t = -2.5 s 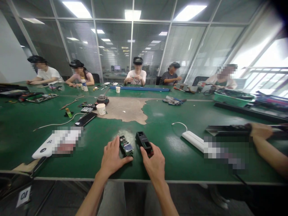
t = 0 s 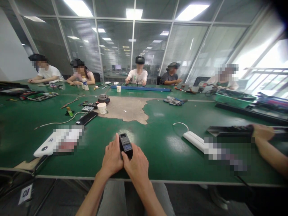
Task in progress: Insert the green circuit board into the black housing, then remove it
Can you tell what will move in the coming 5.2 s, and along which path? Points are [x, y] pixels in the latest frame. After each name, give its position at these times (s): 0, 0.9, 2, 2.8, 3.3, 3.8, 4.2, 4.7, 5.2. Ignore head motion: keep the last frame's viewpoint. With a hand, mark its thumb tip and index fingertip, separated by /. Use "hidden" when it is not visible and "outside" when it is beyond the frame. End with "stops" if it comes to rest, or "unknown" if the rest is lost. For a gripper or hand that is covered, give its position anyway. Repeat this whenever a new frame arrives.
black plastic housing: [126, 145] [143, 142] [130, 141] [127, 145] [139, 140] [147, 143] [142, 142] [137, 139] [127, 141]
left hand: [122, 152]/[118, 134] [130, 157]/[118, 135] [127, 157]/[122, 139] [124, 154]/[117, 132] [129, 160]/[121, 135] [129, 161]/[122, 137] [130, 161]/[122, 138] [129, 161]/[122, 138] [125, 156]/[122, 137]
right hand: [127, 152]/[130, 145] [143, 147]/[147, 142] [131, 146]/[134, 142] [127, 152]/[131, 144] [139, 145]/[142, 139] [146, 148]/[155, 141] [143, 147]/[146, 143] [137, 144]/[140, 139] [128, 147]/[132, 141]

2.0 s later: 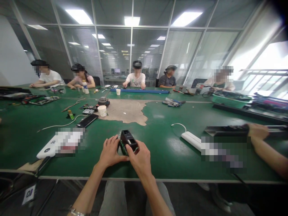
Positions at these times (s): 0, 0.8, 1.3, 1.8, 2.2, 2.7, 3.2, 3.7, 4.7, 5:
black plastic housing: [129, 141] [126, 145] [137, 140] [145, 143] [140, 142] [135, 139] [126, 141] [126, 145] [146, 142] [146, 142]
left hand: [127, 157]/[121, 140] [124, 155]/[117, 133] [128, 160]/[120, 136] [129, 160]/[121, 138] [129, 160]/[122, 139] [129, 161]/[122, 139] [125, 156]/[122, 138] [124, 158]/[118, 134] [129, 161]/[120, 137] [129, 160]/[121, 138]
right hand: [130, 145]/[132, 142] [126, 152]/[130, 145] [137, 145]/[141, 139] [144, 147]/[153, 141] [141, 146]/[144, 142] [136, 143]/[139, 139] [127, 147]/[131, 141] [126, 153]/[133, 142] [146, 147]/[150, 143] [146, 148]/[152, 143]

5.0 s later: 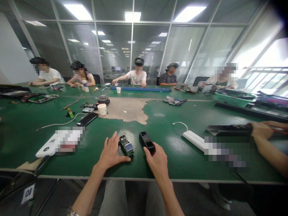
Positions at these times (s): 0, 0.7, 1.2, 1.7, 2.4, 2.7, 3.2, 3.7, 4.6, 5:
black plastic housing: [147, 142] [134, 139] [126, 142] [125, 144] [128, 141] [146, 140] [145, 143] [136, 140] [126, 145] [126, 145]
left hand: [129, 160]/[122, 138] [129, 160]/[122, 138] [126, 156]/[117, 133] [125, 157]/[116, 132] [127, 158]/[117, 133] [129, 159]/[118, 134] [130, 159]/[121, 138] [130, 160]/[122, 139] [124, 156]/[117, 132] [124, 155]/[117, 133]
right hand: [147, 147]/[153, 142] [135, 143]/[138, 139] [127, 148]/[131, 141] [126, 151]/[130, 144] [129, 147]/[133, 140] [146, 145]/[151, 140] [145, 149]/[153, 142] [137, 145]/[141, 140] [126, 152]/[130, 144] [126, 151]/[130, 145]

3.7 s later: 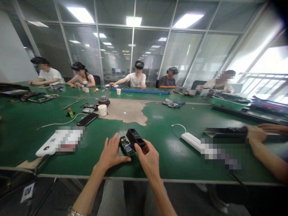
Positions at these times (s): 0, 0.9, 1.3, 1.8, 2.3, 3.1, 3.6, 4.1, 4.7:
black plastic housing: [136, 140] [126, 145] [126, 145] [139, 138] [146, 143] [139, 140] [128, 142] stops
left hand: [130, 160]/[122, 139] [124, 156]/[118, 132] [124, 155]/[118, 133] [129, 159]/[119, 134] [129, 158]/[122, 137] [130, 159]/[123, 137] [127, 158]/[123, 138] [125, 158]/[119, 133] [126, 156]/[119, 133]
right hand: [138, 144]/[141, 140] [127, 152]/[130, 144] [127, 151]/[130, 145] [140, 143]/[143, 139] [146, 148]/[150, 145] [139, 145]/[142, 141] [128, 147]/[132, 141] stops

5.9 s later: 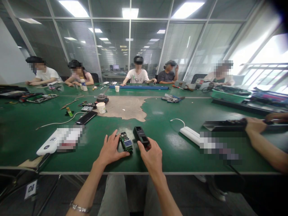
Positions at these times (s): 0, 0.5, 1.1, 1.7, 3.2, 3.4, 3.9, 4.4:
black plastic housing: [141, 137] [127, 136] [125, 140] [128, 135] [125, 136] [124, 137] [124, 140] [124, 140]
left hand: [128, 154]/[122, 135] [127, 153]/[122, 135] [123, 151]/[116, 129] [126, 152]/[119, 130] [125, 151]/[121, 135] [125, 151]/[118, 131] [122, 150]/[117, 129] [122, 149]/[117, 134]
right hand: [141, 142]/[145, 138] [127, 140]/[131, 136] [125, 145]/[128, 141] [128, 141]/[132, 135] [125, 139]/[129, 135] [124, 141]/[128, 136] [125, 146]/[128, 143] [125, 146]/[129, 141]

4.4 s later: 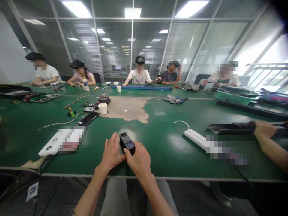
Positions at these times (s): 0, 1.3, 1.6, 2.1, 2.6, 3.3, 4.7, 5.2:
black plastic housing: [127, 143] [147, 144] [146, 141] [131, 139] [127, 142] [128, 140] [142, 139] [128, 138]
left hand: [124, 152]/[119, 136] [130, 155]/[123, 137] [131, 154]/[123, 137] [128, 154]/[123, 137] [125, 153]/[117, 133] [125, 152]/[120, 134] [130, 153]/[122, 137] [126, 152]/[121, 136]
right hand: [128, 149]/[131, 144] [147, 150]/[155, 144] [147, 145]/[150, 141] [132, 144]/[135, 138] [128, 147]/[132, 141] [128, 146]/[131, 142] [143, 144]/[146, 139] [128, 144]/[131, 138]

